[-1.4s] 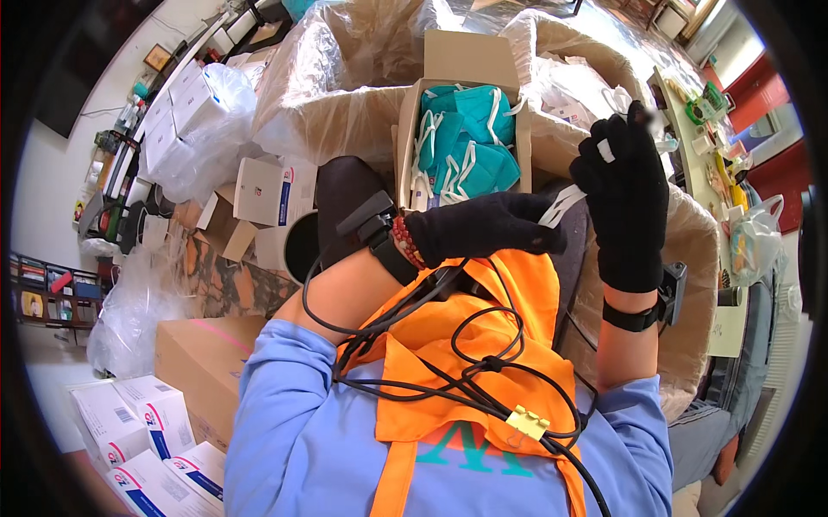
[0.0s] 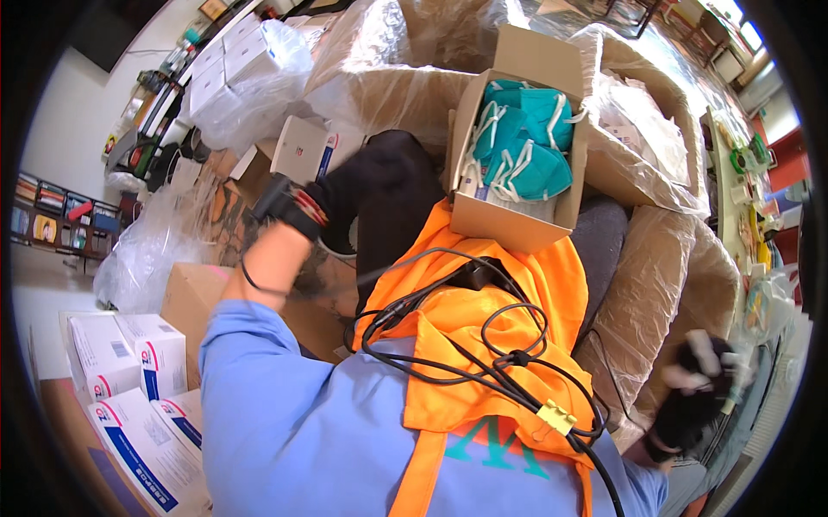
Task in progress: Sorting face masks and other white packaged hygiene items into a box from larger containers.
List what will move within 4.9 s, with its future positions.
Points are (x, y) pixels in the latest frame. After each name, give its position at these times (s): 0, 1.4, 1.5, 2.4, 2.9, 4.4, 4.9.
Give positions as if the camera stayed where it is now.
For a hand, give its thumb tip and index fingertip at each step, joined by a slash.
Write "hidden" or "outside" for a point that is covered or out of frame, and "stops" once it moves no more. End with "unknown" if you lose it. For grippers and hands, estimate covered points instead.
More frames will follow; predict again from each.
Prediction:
teal face mask: (533, 173) (531, 186) (524, 186) (467, 129) (533, 126) (563, 202) (593, 155)
bunch of white elastic straps: hidden hidden hidden hidden (502, 187) (475, 170) hidden
left hand: (407, 200)/(411, 194) (525, 163)/(539, 164) (516, 167)/(525, 164) (494, 124)/(495, 111) (508, 116)/(528, 110) (453, 97)/(448, 111) (504, 148)/(511, 138)
right hand: (694, 363)/(707, 348) (675, 307)/(684, 299) (663, 276)/(671, 267) (631, 161)/(626, 147) (597, 178)/(600, 153) (515, 254)/(510, 231) (568, 192)/(573, 169)

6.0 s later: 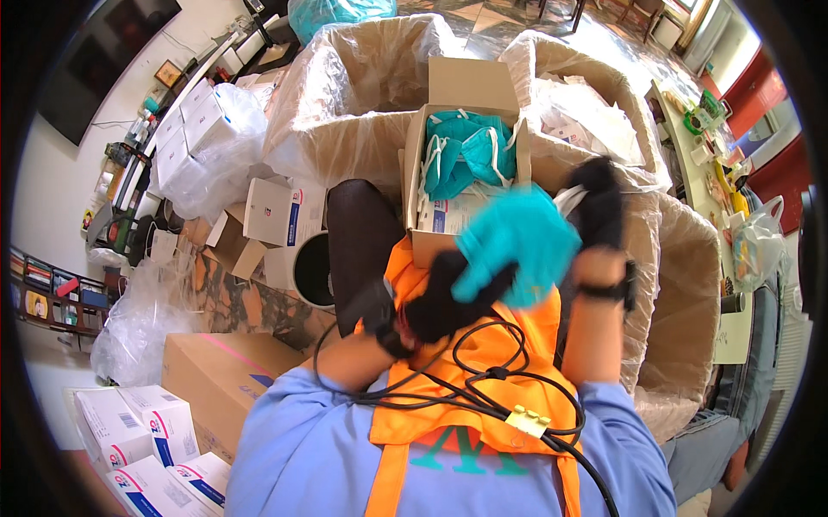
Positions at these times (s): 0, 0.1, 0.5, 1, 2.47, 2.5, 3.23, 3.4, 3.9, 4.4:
teal face mask: (517, 243) (531, 244) (394, 73) (387, 100) hidden hidden hidden hidden hidden hidden
bunch of white elastic straps: (568, 200) (662, 198) (594, 240) (568, 254) (540, 177) (540, 176) (541, 286) (543, 287) (506, 272) (535, 323)
left hand: (505, 257)/(509, 257) (509, 265)/(515, 254) (392, 68)/(396, 83) (380, 76)/(388, 84) (510, 214)/(520, 221) (511, 213)/(519, 222) (500, 315)/(490, 311) (505, 321)/(496, 319) (497, 306)/(494, 292) (492, 352)/(483, 346)
right hand: (592, 185)/(587, 175) (659, 185)/(655, 184) (630, 188)/(622, 203) (598, 194)/(593, 205) (532, 178)/(514, 171) (531, 180)/(515, 173) (515, 305)/(502, 304) (518, 305)/(507, 304) (492, 301)/(490, 292) (510, 351)/(497, 333)

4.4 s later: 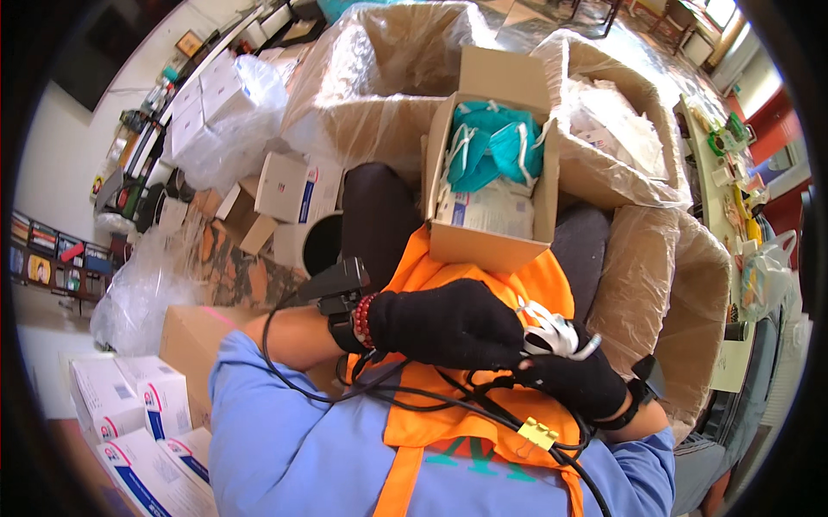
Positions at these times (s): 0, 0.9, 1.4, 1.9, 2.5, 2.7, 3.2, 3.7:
bunch of white elastic straps: (552, 332) (583, 269) (581, 237) (549, 248) (746, 311) (727, 327) hidden hidden
left hand: (506, 358)/(498, 350) (337, 204)/(328, 177) (558, 268)/(562, 269) (519, 274)/(514, 266) (332, 212)/(335, 219) (324, 241)/(324, 237) (440, 163)/(435, 142) (460, 142)/(465, 140)
right hand: (524, 357)/(513, 337) (623, 227)/(638, 175) (645, 188)/(632, 159) (518, 265)/(518, 244) (713, 324)/(727, 298) (714, 305)/(714, 299) (665, 358)/(674, 339) (681, 320)/(690, 304)

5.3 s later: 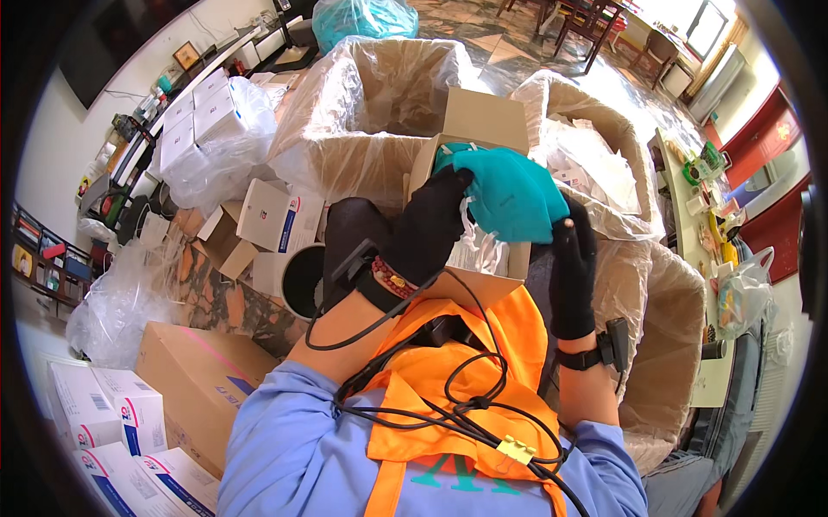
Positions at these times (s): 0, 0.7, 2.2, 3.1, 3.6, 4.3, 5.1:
teal face mask: (511, 194) (544, 200) (539, 220) (504, 281) (423, 90) hidden hidden
bunch of white elastic straps: (479, 243) (513, 238) (402, 208) (553, 251) (576, 281) (550, 287) (541, 205)
left hand: (473, 208)/(480, 178) (507, 226)/(502, 199) (388, 168)/(410, 167) (496, 291)/(497, 289) (409, 75)/(416, 93) (392, 109)/(396, 115) (503, 227)/(519, 219)
right hand: (550, 229)/(552, 212) (550, 218)/(545, 222) (515, 261)/(525, 241) (591, 241)/(587, 227) (628, 238)/(619, 244) (586, 223)/(571, 229) (526, 217)/(510, 204)

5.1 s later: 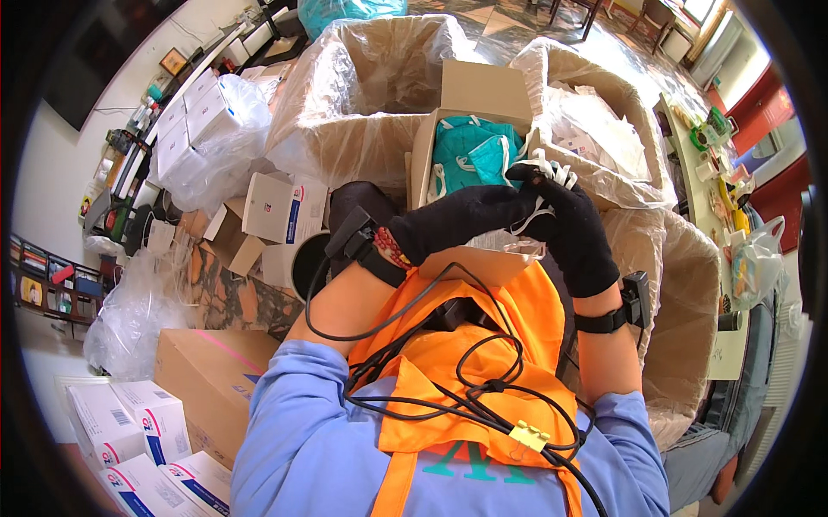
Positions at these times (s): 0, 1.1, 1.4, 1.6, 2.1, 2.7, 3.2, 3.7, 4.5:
bunch of white elastic straps: (549, 181) (560, 294) (585, 317) (657, 305) (580, 242) (586, 253) (519, 285) (647, 354) (666, 334)
left hand: (510, 207)/(526, 197) (497, 305)/(495, 305) (437, 278)/(435, 276) (321, 233)/(321, 229) (409, 213)/(411, 165) (532, 276)/(524, 289) (504, 284)/(503, 276) (389, 263)/(392, 261) (410, 161)/(402, 154)
right hand: (534, 195)/(515, 182) (528, 324)/(523, 315) (590, 339)/(578, 331) (699, 289)/(693, 258) (641, 191)/(631, 157) (658, 195)/(654, 176) (504, 297)/(503, 278) (633, 353)/(621, 343) (670, 341)/(677, 324)

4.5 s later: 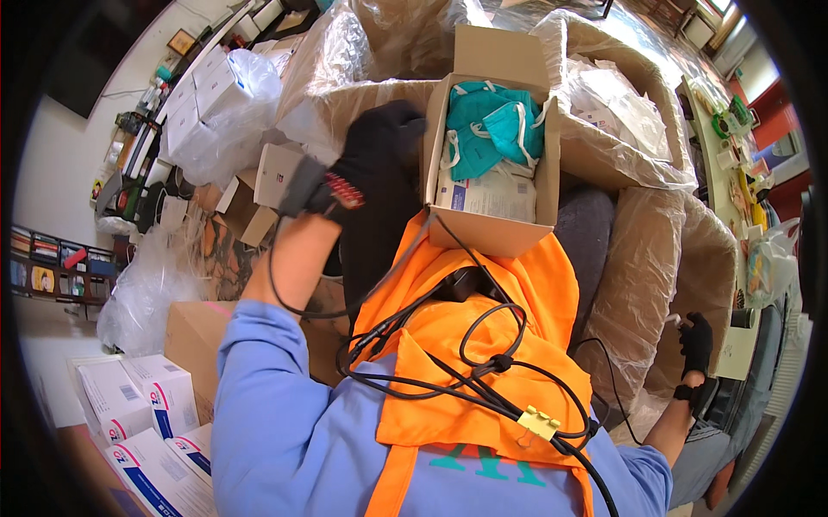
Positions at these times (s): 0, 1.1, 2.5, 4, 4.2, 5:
teal face mask: (514, 131) (504, 121) (514, 141) (574, 164) (571, 139) (543, 198)
bunch of white elastic straps: hidden (514, 112) (525, 122) (527, 212) (529, 205) (451, 137)
left hand: (418, 128)/(410, 122) (480, 119)/(476, 119) (497, 148)/(497, 151) (542, 167)/(550, 165) (531, 135)/(540, 127) (397, 78)/(393, 97)
right hand: (681, 328)/(689, 311) (595, 226)/(599, 214) (539, 160)/(539, 154) (646, 160)/(656, 121) (580, 197)/(580, 164) (517, 229)/(523, 215)

